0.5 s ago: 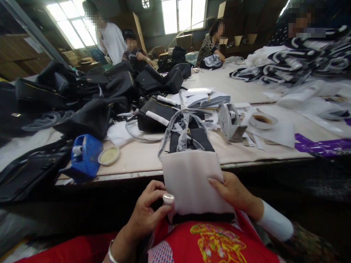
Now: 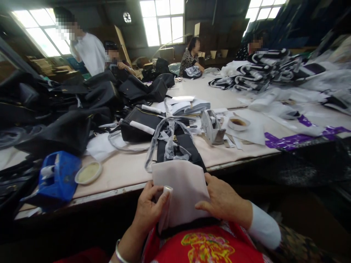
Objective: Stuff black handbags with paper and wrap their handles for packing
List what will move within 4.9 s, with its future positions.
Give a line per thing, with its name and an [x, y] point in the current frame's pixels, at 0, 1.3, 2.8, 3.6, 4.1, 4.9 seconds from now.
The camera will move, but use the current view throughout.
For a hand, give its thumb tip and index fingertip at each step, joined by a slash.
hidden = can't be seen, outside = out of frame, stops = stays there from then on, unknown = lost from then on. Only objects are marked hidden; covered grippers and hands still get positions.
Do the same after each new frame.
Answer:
black handbag with white foam-covered flap: [179, 181] [182, 182] [176, 189] stops
plastic-wrapped black strap: [163, 126] [163, 126] [193, 170] [201, 184] [189, 155] [178, 129]
left hand: [168, 192]/[169, 191] [169, 190]/[168, 189] [236, 234]/[218, 191] [164, 176]/[170, 174] unknown

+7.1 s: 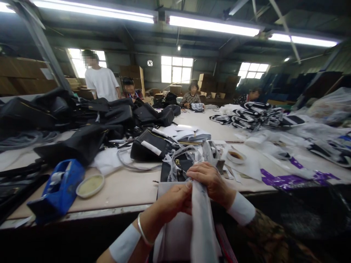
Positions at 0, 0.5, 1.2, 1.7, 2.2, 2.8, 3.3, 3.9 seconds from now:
plastic-wrapped black strap: [200, 208] [175, 173] [185, 171] [185, 171] [187, 174] [177, 175] [180, 170] [177, 173]
left hand: [193, 180]/[200, 200] [173, 158]/[175, 159] [192, 173]/[192, 177] [189, 169]/[189, 174] [189, 161]/[191, 165] [169, 129]/[176, 136] [184, 184]/[180, 192] [181, 194]/[183, 205]
right hand: [192, 182]/[185, 178] [191, 184]/[185, 186] [191, 182]/[188, 192] [189, 191]/[192, 205] [188, 216]/[191, 226] [189, 239]/[188, 247] [188, 197]/[187, 202] [185, 199]/[186, 209]

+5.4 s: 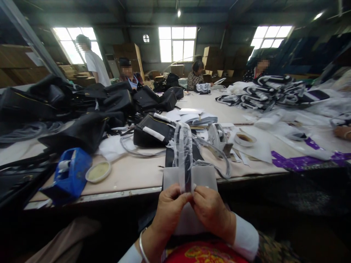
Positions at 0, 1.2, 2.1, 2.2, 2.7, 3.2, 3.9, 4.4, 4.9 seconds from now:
plastic-wrapped black strap: [185, 161] [187, 167] [186, 171] [185, 171] [182, 175] [182, 180] [184, 182] [180, 182] [186, 195]
left hand: [190, 194]/[191, 196] [190, 204]/[191, 208] [191, 205]/[197, 201] [192, 207]/[196, 196] [189, 198]/[189, 201] [185, 200]/[184, 208] [188, 206]/[189, 207] [183, 189]/[182, 194] [167, 200]/[165, 204]
right hand: [192, 197]/[191, 204] [188, 192]/[192, 199] [190, 194]/[190, 200] [187, 196]/[188, 200] [189, 202]/[184, 202] [184, 205]/[187, 210] [185, 198]/[187, 202] [186, 208]/[185, 203] [186, 213]/[186, 218]

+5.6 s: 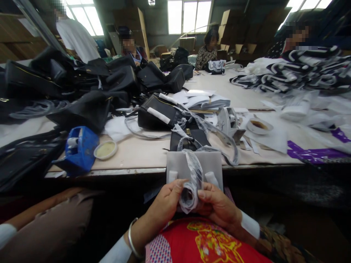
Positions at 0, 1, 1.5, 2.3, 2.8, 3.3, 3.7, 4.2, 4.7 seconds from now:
plastic-wrapped black strap: [190, 188] [190, 184] [190, 183] [187, 178] [179, 178] [180, 177] [180, 175] [181, 174] [183, 172]
left hand: [184, 181]/[191, 187] [173, 190]/[169, 190] [169, 199]/[170, 194] [173, 213]/[171, 211] [172, 200]/[174, 201] [175, 196]/[179, 199] [177, 194]/[182, 201] [177, 193]/[182, 196] [183, 193]/[183, 200]
right hand: [199, 194]/[197, 198] [189, 195]/[190, 199] [189, 196]/[188, 198] [183, 193]/[184, 196] [180, 199]/[179, 206] [181, 201]/[177, 207] [181, 202]/[175, 207] [181, 201]/[178, 208] [186, 204]/[190, 205]

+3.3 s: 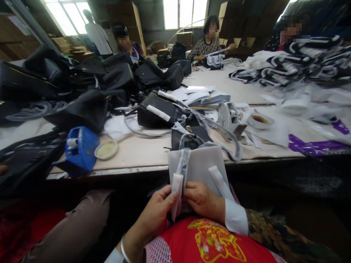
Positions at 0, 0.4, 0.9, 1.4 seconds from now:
left hand: [179, 193]/[182, 196] [181, 191]/[185, 197] [180, 190]/[185, 193] [186, 189]/[186, 196]
right hand: [184, 198]/[180, 203] [184, 198]/[179, 203] [184, 198]/[182, 204] [189, 200]/[193, 201]

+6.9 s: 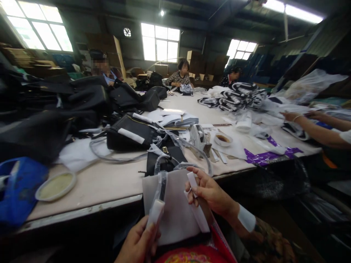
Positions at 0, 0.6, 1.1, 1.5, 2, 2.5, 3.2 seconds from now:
small white wrapping strip: [192, 184] [167, 228] hidden hidden hidden hidden hidden
left hand: [156, 222]/[159, 231] [149, 221]/[151, 220] [150, 226]/[148, 218] [149, 228]/[145, 220] [148, 229]/[148, 227] [145, 231]/[143, 227] [150, 229]/[153, 231]
right hand: [191, 189]/[188, 173] [171, 226]/[172, 235] [160, 224]/[156, 236] [157, 226]/[156, 237] [154, 228]/[151, 236] [149, 230]/[149, 238] [156, 227]/[153, 237]

